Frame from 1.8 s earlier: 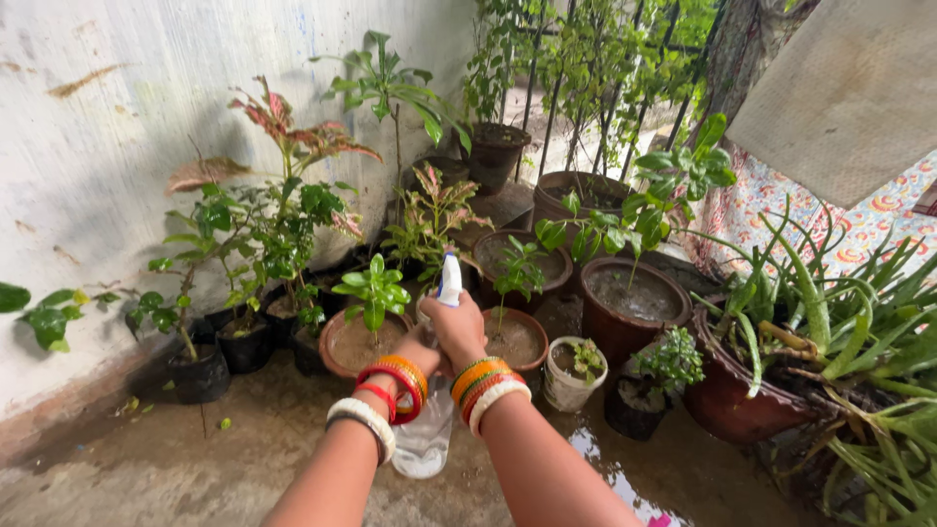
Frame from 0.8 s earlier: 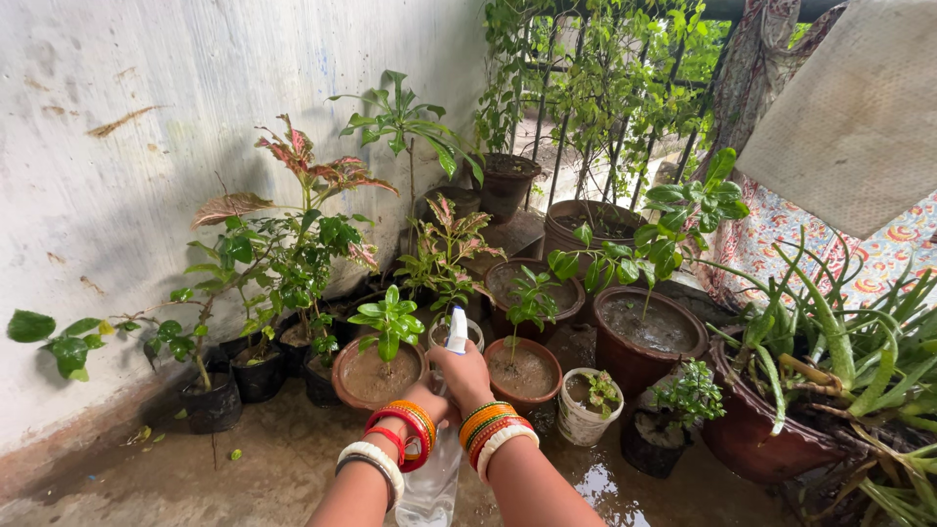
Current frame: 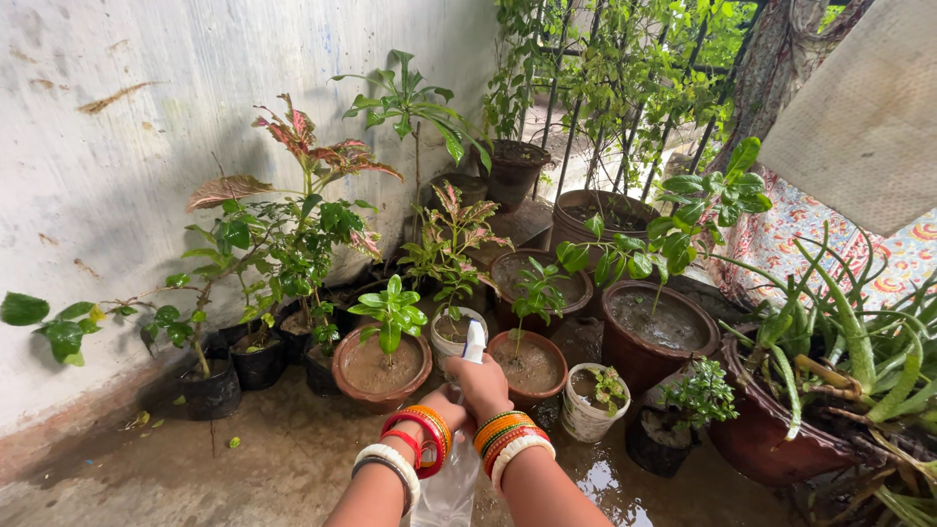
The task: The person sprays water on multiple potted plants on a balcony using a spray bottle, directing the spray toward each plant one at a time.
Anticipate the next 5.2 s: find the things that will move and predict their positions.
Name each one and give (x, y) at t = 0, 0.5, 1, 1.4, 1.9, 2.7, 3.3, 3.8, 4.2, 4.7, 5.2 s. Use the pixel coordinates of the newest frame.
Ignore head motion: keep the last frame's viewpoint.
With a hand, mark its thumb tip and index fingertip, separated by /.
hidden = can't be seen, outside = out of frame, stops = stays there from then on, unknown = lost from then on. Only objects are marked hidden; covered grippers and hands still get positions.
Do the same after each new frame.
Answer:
clear spray bottle with white and blue trigger head: (455, 442) (463, 423) (431, 325) (421, 331) (429, 332) (445, 313) (445, 295) (431, 317) (432, 311) (457, 334) (468, 378)
left hand: (468, 417)/(464, 395) (469, 410)/(470, 390) (446, 309)/(445, 273) (436, 309)/(438, 278) (446, 308)/(447, 259) (445, 276)/(457, 254) (452, 287)/(465, 252) (440, 305)/(449, 271) (440, 294)/(458, 266) (466, 333)/(476, 309) (479, 355)/(475, 354)
right hand: (452, 364)/(463, 360) (454, 358)/(466, 352) (416, 256)/(423, 244) (410, 251)/(422, 249) (411, 237)/(425, 226) (419, 231)/(442, 216) (426, 243)/(433, 212) (420, 251)/(435, 243) (418, 245)/(436, 235) (442, 262)/(454, 242) (453, 326)/(463, 303)

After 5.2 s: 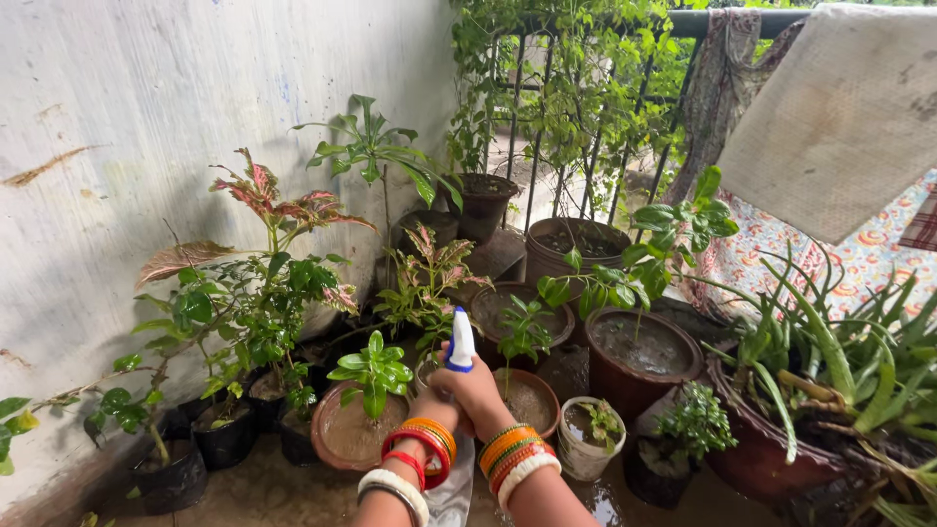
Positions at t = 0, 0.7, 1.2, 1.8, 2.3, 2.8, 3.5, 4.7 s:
clear spray bottle with white and blue trigger head: (454, 432) (446, 433) (445, 445) (440, 452) (440, 431) (447, 423) (448, 459) (517, 468)
left hand: (463, 404)/(458, 402) (449, 397)/(445, 396) (450, 401)/(445, 400) (452, 417)/(454, 426) (451, 404)/(442, 400) (458, 391)/(450, 382) (455, 426)/(453, 415) (525, 428)/(521, 428)
right hand: (434, 379)/(441, 351) (426, 385)/(433, 363) (428, 392)/(435, 375) (425, 398)/(432, 381) (422, 386)/(429, 369) (432, 372)/(445, 352) (430, 403)/(441, 384) (505, 408)/(518, 392)

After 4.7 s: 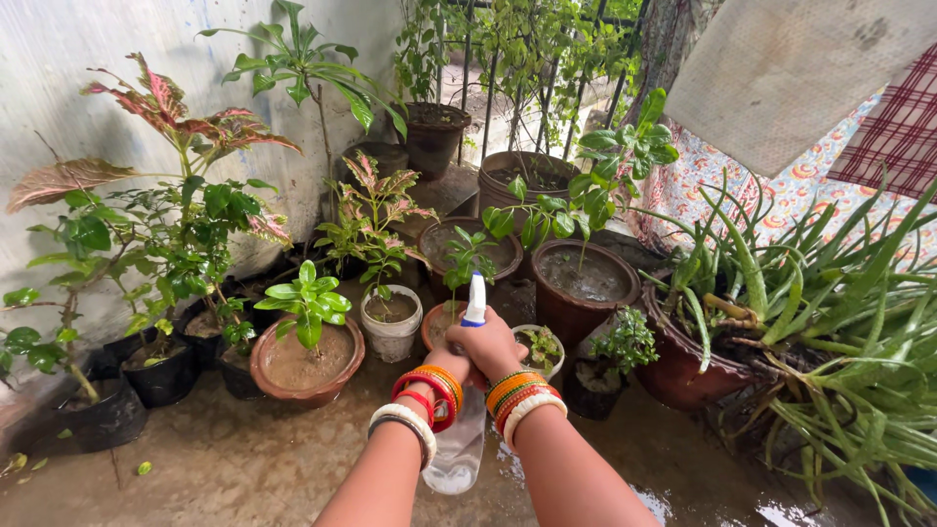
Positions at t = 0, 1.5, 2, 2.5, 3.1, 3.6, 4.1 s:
clear spray bottle with white and blue trigger head: (464, 389) (527, 342) (535, 342) (532, 360) (536, 359) stops
left hand: (473, 353)/(470, 354) (531, 364)/(503, 307) (550, 374)/(547, 312) (551, 383)/(554, 328) (549, 353)/(540, 352) (552, 346)/(546, 342) (546, 361)/(543, 343)
right hand: (450, 333)/(465, 319) (519, 285)/(537, 263) (528, 293)/(543, 275) (525, 305)/(543, 285) stops

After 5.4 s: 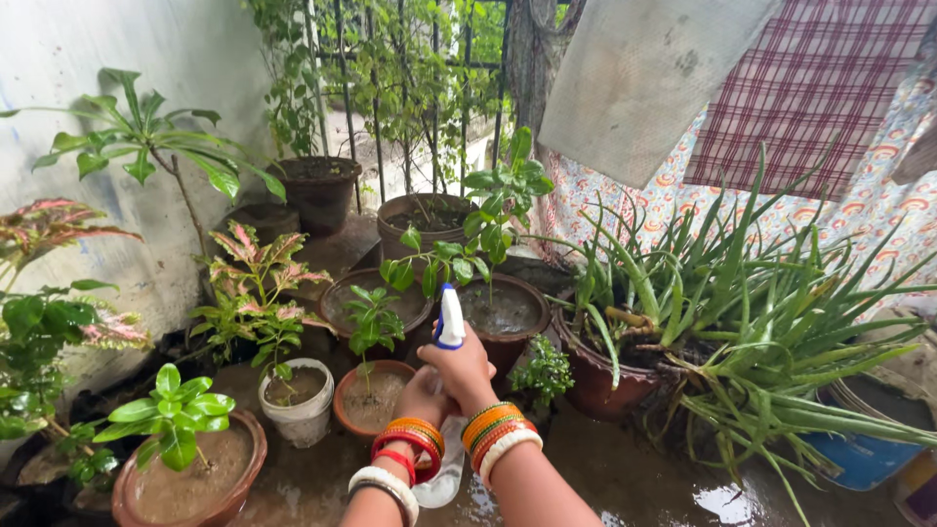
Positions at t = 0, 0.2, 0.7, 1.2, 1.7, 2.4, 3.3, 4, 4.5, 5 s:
clear spray bottle with white and blue trigger head: (442, 400) (448, 407) (464, 407) (451, 342) (458, 334) (454, 366) (452, 373) (455, 372) (457, 369) (431, 371)
left hand: (462, 396)/(456, 364) (461, 416)/(455, 387) (476, 412)/(478, 397) (471, 354)/(460, 316) (496, 378)/(430, 315) (475, 416)/(443, 373) (471, 417)/(441, 376) (474, 414)/(453, 368) (474, 413)/(452, 367) (453, 420)/(426, 370)
right hand: (423, 353)/(439, 331) (427, 356)/(440, 330) (444, 350)/(456, 327) (427, 279)/(441, 265) (423, 268)/(438, 247) (423, 318)/(441, 289) (420, 316)/(436, 285) (429, 310)/(448, 292) (434, 309)/(455, 292) (408, 319)/(425, 294)

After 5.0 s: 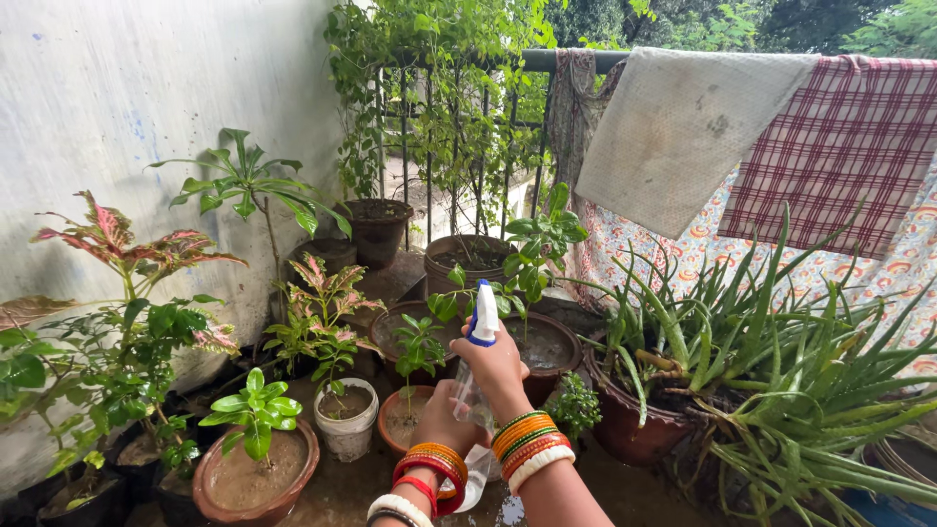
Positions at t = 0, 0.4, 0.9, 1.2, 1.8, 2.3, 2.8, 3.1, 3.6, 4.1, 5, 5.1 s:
clear spray bottle with white and blue trigger head: (471, 395) (474, 396) (494, 391) (502, 394) (511, 402) (515, 407) (552, 425) (566, 414) (562, 422) (550, 437) (536, 418) (535, 408)
left hand: (489, 440)/(466, 395) (488, 440)/(468, 397) (508, 433)/(487, 391) (515, 436)/(494, 393) (522, 444)/(503, 402) (532, 457)/(510, 408) (563, 493)/(539, 427) (579, 489)/(558, 414) (580, 480)/(558, 409) (565, 491)/(544, 425) (552, 468)/(533, 419) (548, 454)/(532, 408)
right hand: (455, 347)/(470, 327) (459, 346)/(475, 329) (478, 340)/(495, 324) (484, 341)/(501, 325) (495, 349)/(513, 332) (494, 361)/(516, 332) (537, 375)/(560, 341) (551, 364)/(575, 324) (548, 375)/(570, 335) (534, 397)/(550, 361) (519, 367)/(537, 346) (515, 355)/(532, 334)

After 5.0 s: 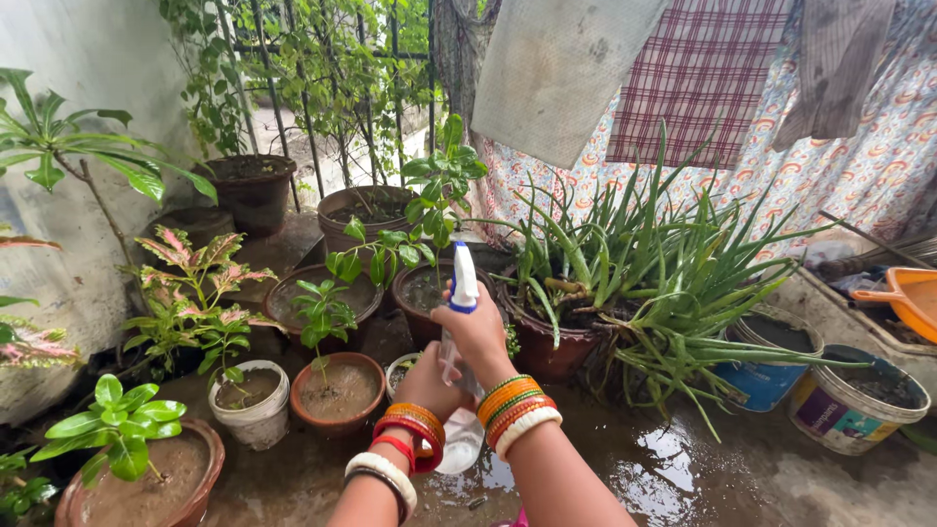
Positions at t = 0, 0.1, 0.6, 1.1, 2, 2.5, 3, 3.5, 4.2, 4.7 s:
clear spray bottle with white and blue trigger head: (458, 360) (456, 350) (453, 340) (461, 349) (466, 361) (469, 375) (475, 376) (488, 363) (498, 344) (479, 401)
left hand: (480, 405)/(456, 361) (474, 393)/(453, 351) (471, 381)/(452, 342) (480, 388)/(460, 350) (482, 403)/(462, 365) (487, 414)/(466, 371) (489, 421)/(470, 376) (502, 409)/(485, 358) (520, 391)/(493, 339) (500, 442)/(482, 380)
right hand: (434, 313)/(450, 289) (428, 301)/(444, 277) (428, 289)/(442, 269) (439, 297)/(452, 285) (445, 307)/(456, 290) (449, 316)/(459, 299) (453, 325)/(465, 317) (468, 307)/(483, 291) (476, 268)/(492, 256) (460, 328)/(474, 312)

